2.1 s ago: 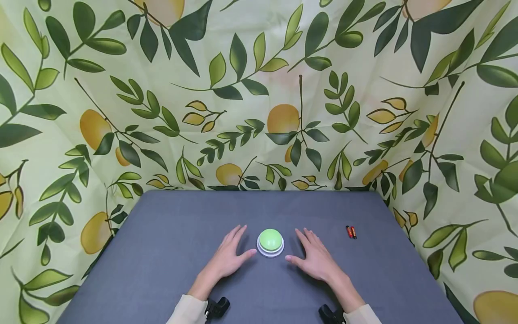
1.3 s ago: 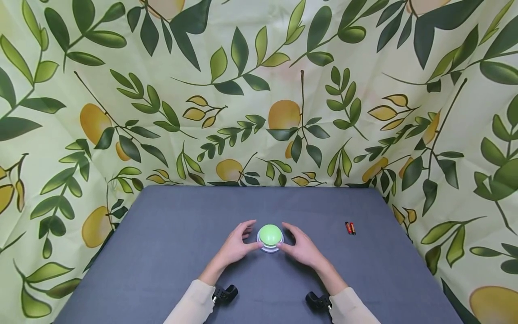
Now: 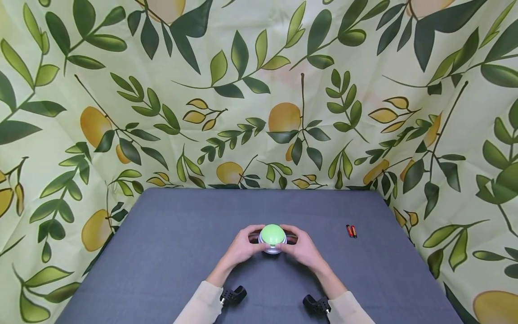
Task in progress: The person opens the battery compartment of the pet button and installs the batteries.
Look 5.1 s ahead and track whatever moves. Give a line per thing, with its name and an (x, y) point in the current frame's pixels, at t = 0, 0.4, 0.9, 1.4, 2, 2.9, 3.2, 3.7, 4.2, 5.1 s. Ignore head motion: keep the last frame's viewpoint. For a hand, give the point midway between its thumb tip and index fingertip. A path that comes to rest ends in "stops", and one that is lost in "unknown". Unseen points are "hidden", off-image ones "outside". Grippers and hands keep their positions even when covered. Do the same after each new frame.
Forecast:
left hand: (270, 238) (269, 233) (265, 228) (266, 229) (267, 230) (269, 231) (270, 230) (277, 235) stops
right hand: (280, 238) (282, 234) (279, 236) (282, 234) (285, 232) stops

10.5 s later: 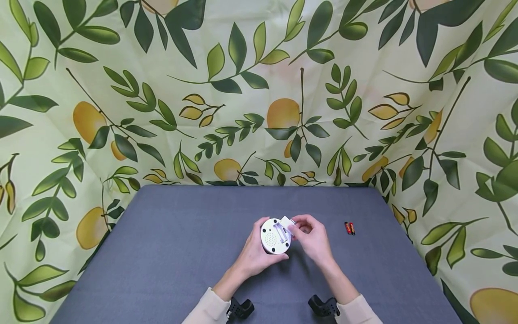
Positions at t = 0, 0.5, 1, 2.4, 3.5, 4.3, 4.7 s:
white battery cover: (288, 224) (292, 223) (296, 221) (305, 226) stops
right hand: (293, 226) (297, 224) (301, 220) (309, 225) (310, 226) (330, 227) (347, 228)

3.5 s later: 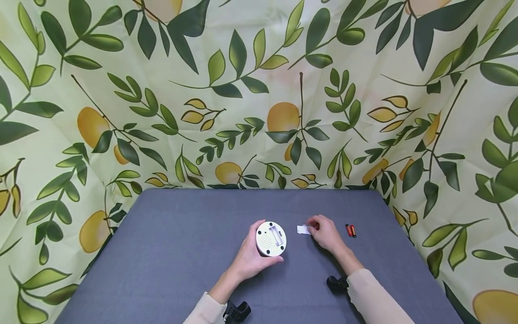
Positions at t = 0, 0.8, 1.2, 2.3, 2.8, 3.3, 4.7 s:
red and black battery: (353, 230) (353, 230) (353, 230) (353, 230) (354, 230) (356, 228) (345, 218)
right hand: (311, 228) (330, 229) (348, 230) (359, 230) (358, 231) (359, 229) (347, 221)

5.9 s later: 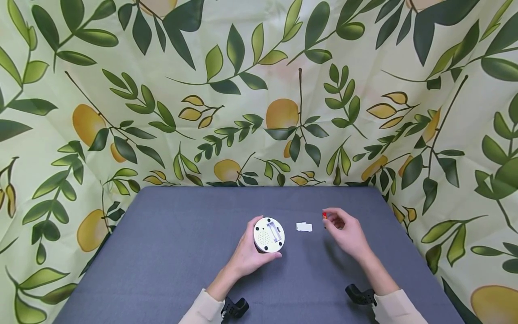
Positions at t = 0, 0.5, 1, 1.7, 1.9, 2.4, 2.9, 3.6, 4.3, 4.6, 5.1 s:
red and black battery: (325, 216) (318, 218) (312, 217) (301, 217) (298, 219) (289, 223) (283, 227) (280, 229) stops
right hand: (328, 219) (320, 221) (315, 220) (302, 221) (299, 222) (290, 226) (285, 231) (282, 234) stops

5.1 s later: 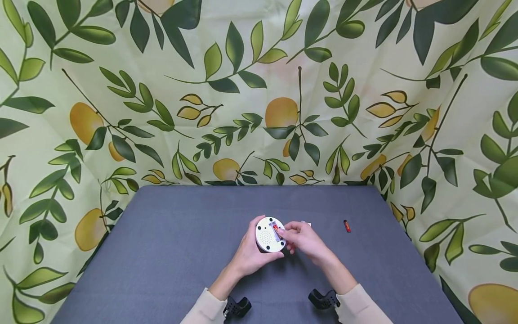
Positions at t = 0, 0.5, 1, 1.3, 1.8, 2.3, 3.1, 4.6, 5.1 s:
red and black battery: (346, 226) (346, 226) (346, 226) (346, 226) (346, 226) (346, 226) hidden (345, 223) (336, 221)
right hand: (281, 235) (281, 235) (281, 234) (283, 232) (293, 229) (310, 223) (340, 217) (349, 224) (339, 223)

